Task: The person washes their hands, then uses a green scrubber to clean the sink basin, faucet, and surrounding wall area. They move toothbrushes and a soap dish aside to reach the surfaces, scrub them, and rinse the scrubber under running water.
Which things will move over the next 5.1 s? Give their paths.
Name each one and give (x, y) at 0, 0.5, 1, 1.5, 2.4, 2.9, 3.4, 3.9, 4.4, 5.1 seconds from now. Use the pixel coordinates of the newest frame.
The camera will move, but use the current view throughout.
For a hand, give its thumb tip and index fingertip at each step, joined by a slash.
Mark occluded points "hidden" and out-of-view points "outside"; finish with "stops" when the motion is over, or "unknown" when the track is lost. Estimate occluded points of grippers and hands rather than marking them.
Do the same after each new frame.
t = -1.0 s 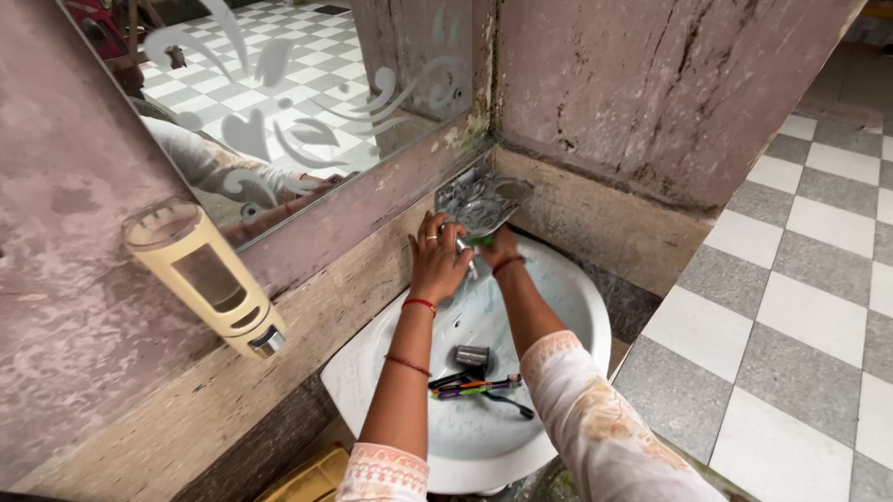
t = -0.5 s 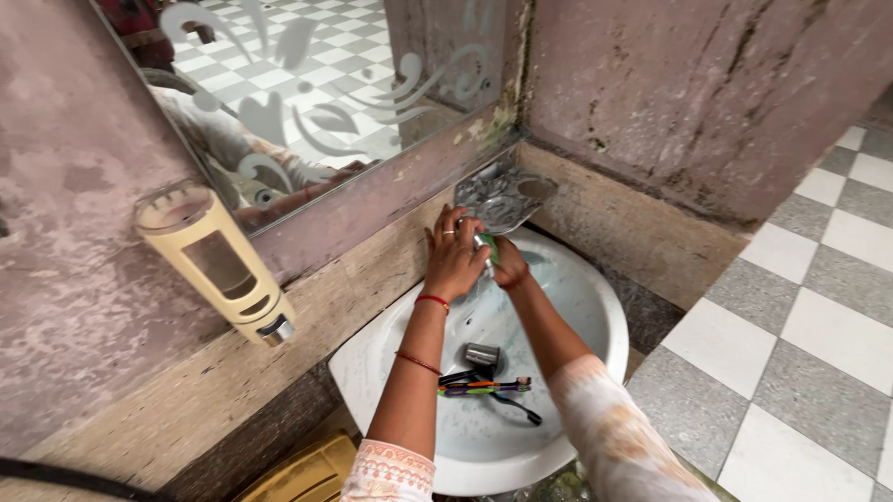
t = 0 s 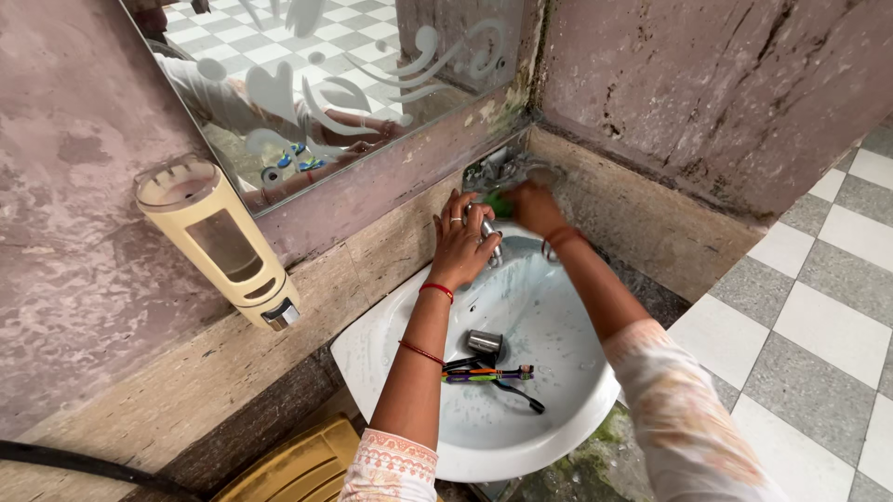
green scrubber: (500, 205) (507, 199) (516, 243) (543, 241) (575, 398) (568, 405) stops
left hand: (497, 237)/(488, 216) (498, 237)/(489, 210) (501, 240)/(490, 211) (499, 243)/(489, 212) (487, 275)/(466, 227) (524, 253)/(505, 212) (524, 252)/(508, 215) (525, 251)/(511, 215) (517, 284)/(525, 289) (517, 278)/(533, 275)
right hand: (508, 210)/(502, 195) (519, 206)/(516, 202) (515, 252)/(505, 240) (544, 251)/(540, 241) (561, 381)/(567, 373) (503, 302)/(492, 293) (484, 293)/(484, 268) (471, 288)/(473, 265) (530, 276)/(530, 289) (557, 287)/(541, 274)

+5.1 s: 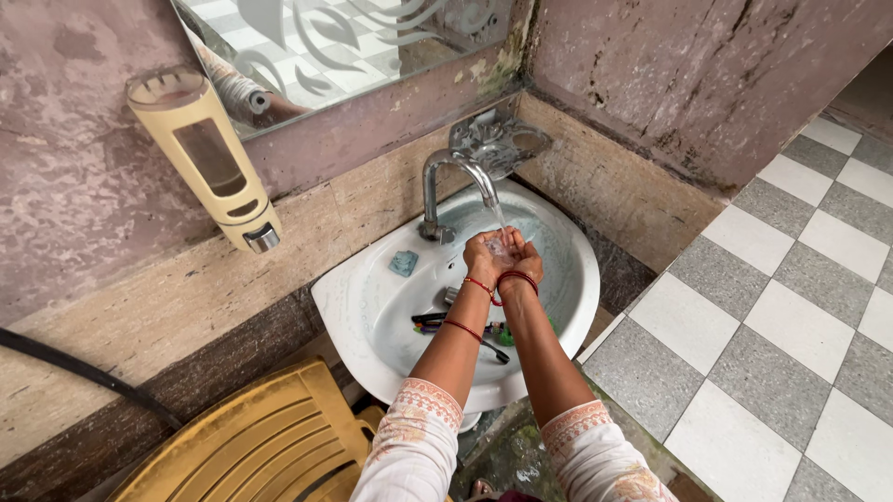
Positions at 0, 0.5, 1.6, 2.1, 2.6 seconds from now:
left hand: (493, 231)/(508, 228) (537, 154)/(544, 161) (491, 232)/(504, 227) (486, 215)/(502, 206) (545, 116)/(549, 113)
right hand: (530, 243)/(517, 230) (549, 158)/(533, 152) (533, 241)/(513, 230) (530, 219)/(509, 210) (543, 119)/(530, 120)

